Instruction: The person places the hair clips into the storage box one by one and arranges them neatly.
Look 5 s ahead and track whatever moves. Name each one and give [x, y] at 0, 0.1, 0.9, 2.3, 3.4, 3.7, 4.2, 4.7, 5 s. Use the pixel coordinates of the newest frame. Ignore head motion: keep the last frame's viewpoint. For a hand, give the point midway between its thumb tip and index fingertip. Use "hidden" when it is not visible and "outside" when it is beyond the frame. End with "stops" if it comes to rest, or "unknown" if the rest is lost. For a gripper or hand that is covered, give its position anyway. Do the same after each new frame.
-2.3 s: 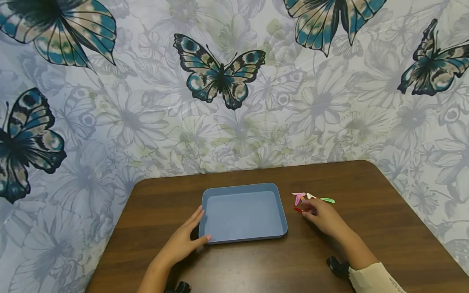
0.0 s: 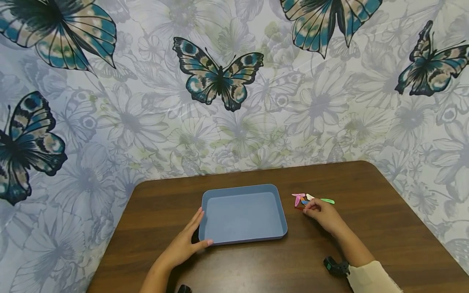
red hair clip: [299, 208] [299, 207] [299, 207] [295, 204] [283, 201] [280, 200] [275, 202] [269, 203] [265, 204]
right hand: [298, 210] [298, 209] [298, 205] [288, 199] [276, 199] [274, 200] [269, 202] [263, 203] [259, 204]

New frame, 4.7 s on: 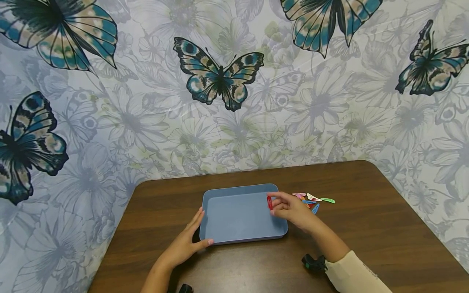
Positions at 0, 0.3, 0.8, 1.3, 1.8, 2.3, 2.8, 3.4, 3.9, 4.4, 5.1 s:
red hair clip: [270, 203] [266, 203] [259, 206] [249, 209] [241, 210] [232, 212] [227, 212] [222, 213] [216, 213] stops
right hand: [263, 203] [260, 203] [252, 207] [242, 211] [233, 211] [225, 214] [219, 213] [214, 214] [209, 214] [209, 215] [209, 218]

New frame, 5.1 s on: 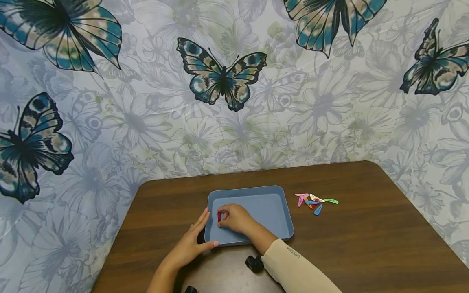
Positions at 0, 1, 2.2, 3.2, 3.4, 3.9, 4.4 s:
right hand: [211, 217] [210, 218] [212, 211] [218, 207] [222, 206] [230, 203] [241, 199]

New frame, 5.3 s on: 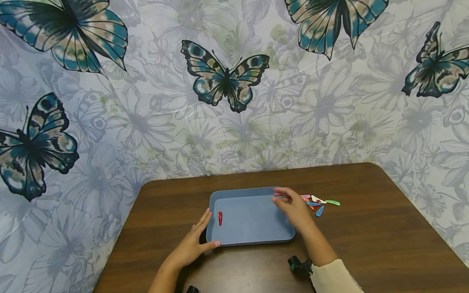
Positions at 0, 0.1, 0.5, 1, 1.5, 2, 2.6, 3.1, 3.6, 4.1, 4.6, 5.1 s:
right hand: [266, 194] [268, 193] [279, 192] [289, 191] [293, 195] [295, 197] [295, 201] [295, 201] [296, 202] [296, 200] [298, 199] [295, 197]

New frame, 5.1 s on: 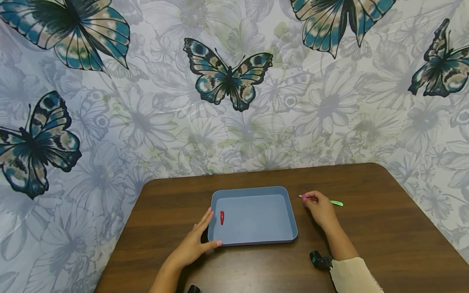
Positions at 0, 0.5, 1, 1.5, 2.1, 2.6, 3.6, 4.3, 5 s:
bright pink hair clip: [304, 199] [301, 197] [298, 199] [292, 200] [280, 201] [271, 205] [260, 205] [252, 207] [244, 210]
right hand: [297, 197] [295, 195] [291, 193] [284, 196] [272, 200] [263, 204] [253, 205] [245, 208] [236, 210]

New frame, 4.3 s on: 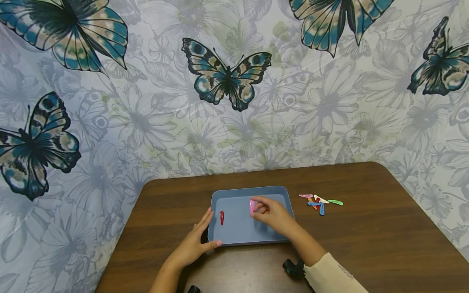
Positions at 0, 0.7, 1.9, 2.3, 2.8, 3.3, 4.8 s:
bright pink hair clip: [252, 207] [243, 209] [232, 213] [230, 215] stops
right hand: [244, 207] [236, 210] [224, 213] stops

